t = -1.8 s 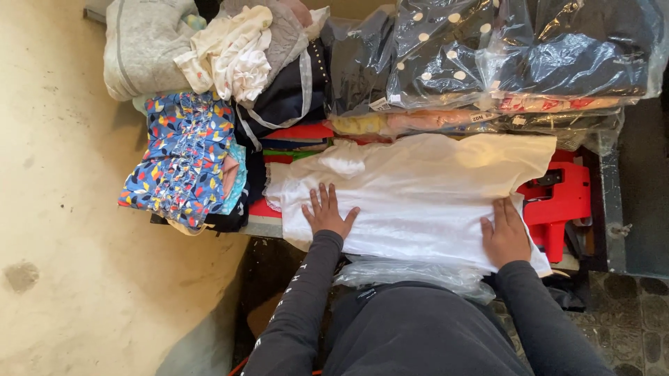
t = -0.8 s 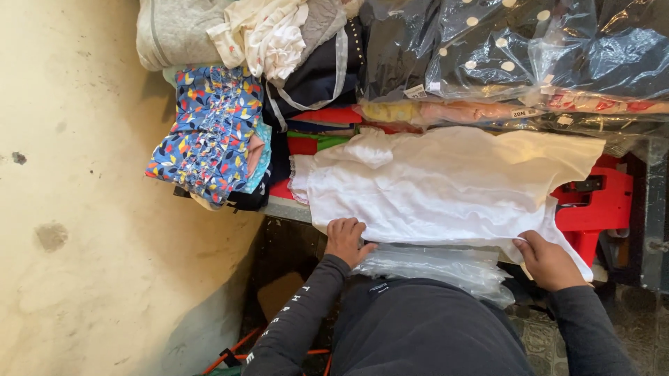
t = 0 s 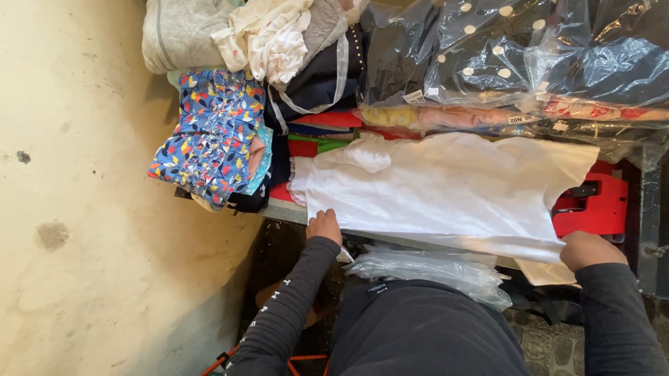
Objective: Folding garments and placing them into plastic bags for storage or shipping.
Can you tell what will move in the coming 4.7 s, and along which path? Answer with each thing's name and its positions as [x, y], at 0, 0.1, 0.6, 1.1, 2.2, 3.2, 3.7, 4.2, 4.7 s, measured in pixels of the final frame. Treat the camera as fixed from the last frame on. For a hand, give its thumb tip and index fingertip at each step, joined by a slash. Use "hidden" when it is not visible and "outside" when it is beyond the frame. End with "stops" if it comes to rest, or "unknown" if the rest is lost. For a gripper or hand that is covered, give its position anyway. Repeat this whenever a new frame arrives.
left hand: [331, 230]/[334, 218] [330, 227]/[340, 217] [349, 193]/[339, 167] [367, 208]/[369, 181] [347, 201]/[334, 184] [327, 195]/[326, 193] [349, 201]/[350, 193] [314, 201]/[310, 194] [341, 184]/[342, 178]
right hand: [571, 255]/[566, 257] [574, 253]/[569, 258] [540, 213]/[542, 192] [546, 235]/[543, 221] [486, 221]/[485, 205] [445, 230]/[440, 216] [444, 232]/[441, 217] [444, 232]/[441, 217] [466, 207]/[466, 197]

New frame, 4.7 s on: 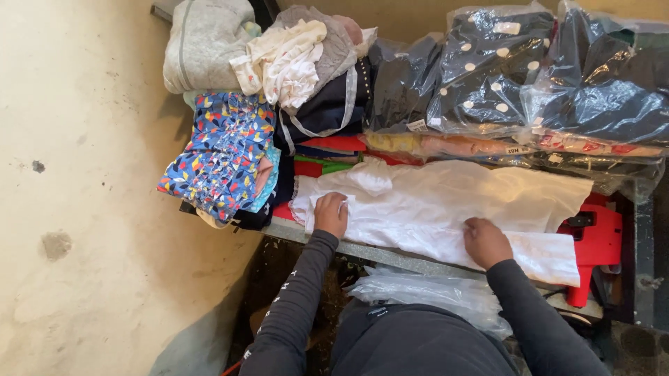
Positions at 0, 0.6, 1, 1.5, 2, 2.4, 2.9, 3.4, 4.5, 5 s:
left hand: [344, 204]/[345, 199] [352, 161]/[345, 159] [331, 176]/[324, 176] [333, 185]/[326, 178] [332, 195]/[326, 180] [329, 170]/[322, 168] [357, 205]/[343, 184] [360, 210]/[345, 188] [356, 206]/[339, 186] [377, 212]/[359, 191]
right hand: [466, 231]/[466, 222] [534, 200]/[539, 196] [521, 233]/[521, 231] [498, 227]/[492, 217] [462, 236]/[459, 228] [461, 236]/[458, 227] [549, 227]/[580, 228] [554, 238]/[558, 233] [542, 233]/[564, 232] [510, 233]/[519, 219]

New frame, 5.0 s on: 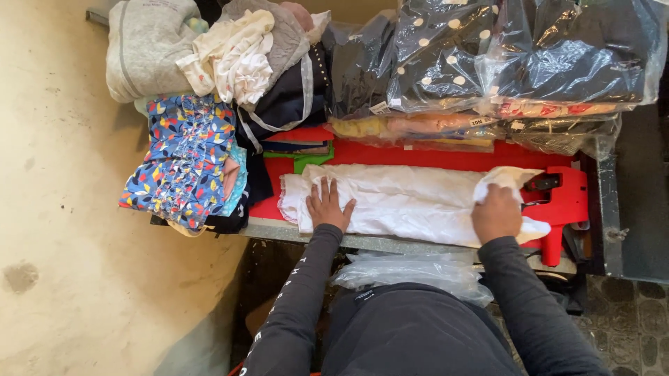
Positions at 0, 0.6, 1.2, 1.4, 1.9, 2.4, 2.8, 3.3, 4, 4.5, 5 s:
white shirt: [413, 203] [404, 203] [401, 206] [399, 206] [397, 204] [405, 206] [436, 201] [427, 204] [424, 203] stops
left hand: [354, 201]/[333, 182] [354, 201]/[333, 182] [354, 202]/[333, 182] [354, 202]/[334, 182] [354, 202]/[333, 182] [369, 204]/[350, 185] [387, 192]/[385, 186] [398, 181]/[389, 177] [397, 184]/[381, 168] [376, 211]/[375, 172] [385, 184]/[381, 172]
right hand: [483, 205]/[491, 190] [510, 185]/[527, 159] [512, 213]/[515, 210] [499, 211]/[502, 203] [482, 206]/[505, 188] [507, 204]/[509, 190] [426, 199]/[421, 190] [417, 237]/[427, 227] [412, 222]/[415, 211] [395, 247]/[395, 228] [401, 249]/[388, 220]

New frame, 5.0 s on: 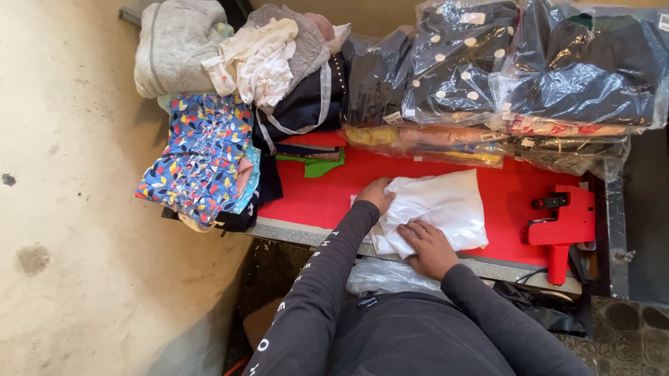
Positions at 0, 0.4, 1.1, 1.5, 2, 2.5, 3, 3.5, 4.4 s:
left hand: [394, 193]/[390, 180] [381, 204]/[377, 186] [394, 193]/[380, 186] [389, 186]/[382, 183] [399, 203]/[386, 204] [398, 199]/[387, 194] [384, 213]/[377, 208] [416, 222]/[399, 192] [405, 238]/[381, 206]
right hand: [407, 257]/[395, 227] [431, 244]/[416, 225] [452, 194]/[461, 192] [466, 201]/[473, 195] [460, 208]/[478, 208] [459, 216]/[469, 220] [455, 225]/[466, 225] [422, 222]/[439, 199] [439, 243]/[464, 220]

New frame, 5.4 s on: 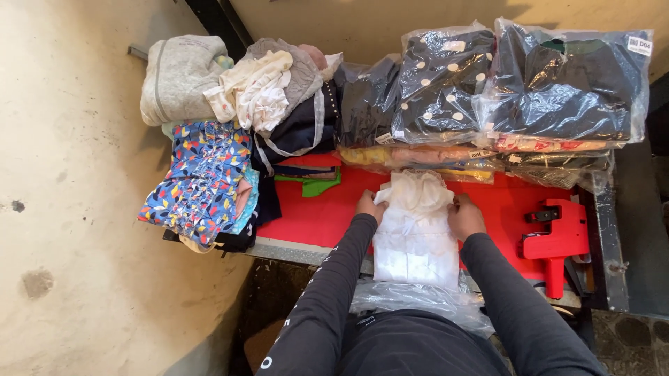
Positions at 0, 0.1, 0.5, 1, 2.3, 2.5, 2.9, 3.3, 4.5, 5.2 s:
white shirt: [415, 230] [414, 229] [414, 226] [414, 230] [413, 230] [414, 230] [415, 229] [419, 227] [428, 222] [430, 221]
left hand: [386, 202]/[375, 197] [386, 202]/[371, 194] [404, 226]/[394, 204] [419, 200]/[421, 193] [390, 185]/[387, 183] [390, 187]/[385, 186] [386, 227]/[368, 216] [395, 227]/[382, 214] [395, 185]/[391, 187] [400, 189]/[394, 190]
right hand: [450, 205]/[455, 200] [448, 206]/[455, 200] [419, 228]/[434, 209] [421, 219]/[423, 202] [428, 195]/[434, 189] [428, 195]/[435, 191] [437, 224]/[456, 212] [442, 236]/[459, 233] [446, 194]/[460, 196] [462, 198]/[470, 199]

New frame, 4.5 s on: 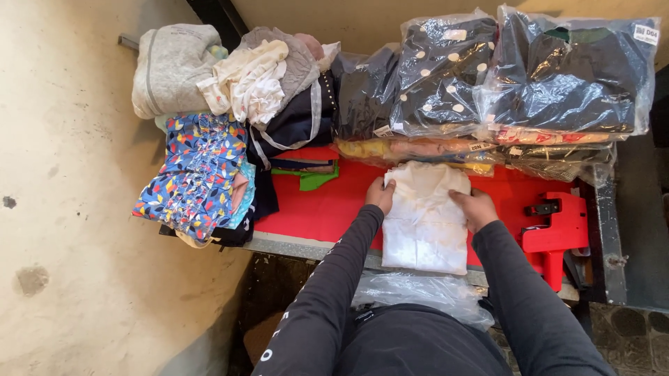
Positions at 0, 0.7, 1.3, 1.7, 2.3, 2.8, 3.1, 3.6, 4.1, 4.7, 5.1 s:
white shirt: [425, 217] [428, 217] [424, 222] [421, 222] [469, 224] [484, 228] stops
clear plastic bag: hidden hidden hidden hidden hidden [417, 281] [428, 281] [431, 238] [412, 225] [402, 219] [407, 234]
left hand: [392, 180]/[389, 182] [398, 184]/[392, 185] [395, 191]/[379, 182] [411, 237]/[400, 213] [416, 254]/[407, 234] [408, 256]/[406, 257] [405, 287]/[399, 273] [397, 244]/[396, 229] [379, 215]/[368, 196] [364, 207]/[369, 206] [374, 218]/[355, 191]
right hand: [444, 189]/[458, 191] [460, 193]/[469, 195] [465, 197]/[485, 195] [420, 238]/[435, 215] [502, 229]/[516, 219] [427, 265]/[424, 260] [430, 256]/[429, 262] [482, 174]/[476, 167] [459, 205]/[457, 202] [456, 200]/[451, 209] [448, 193]/[441, 190]

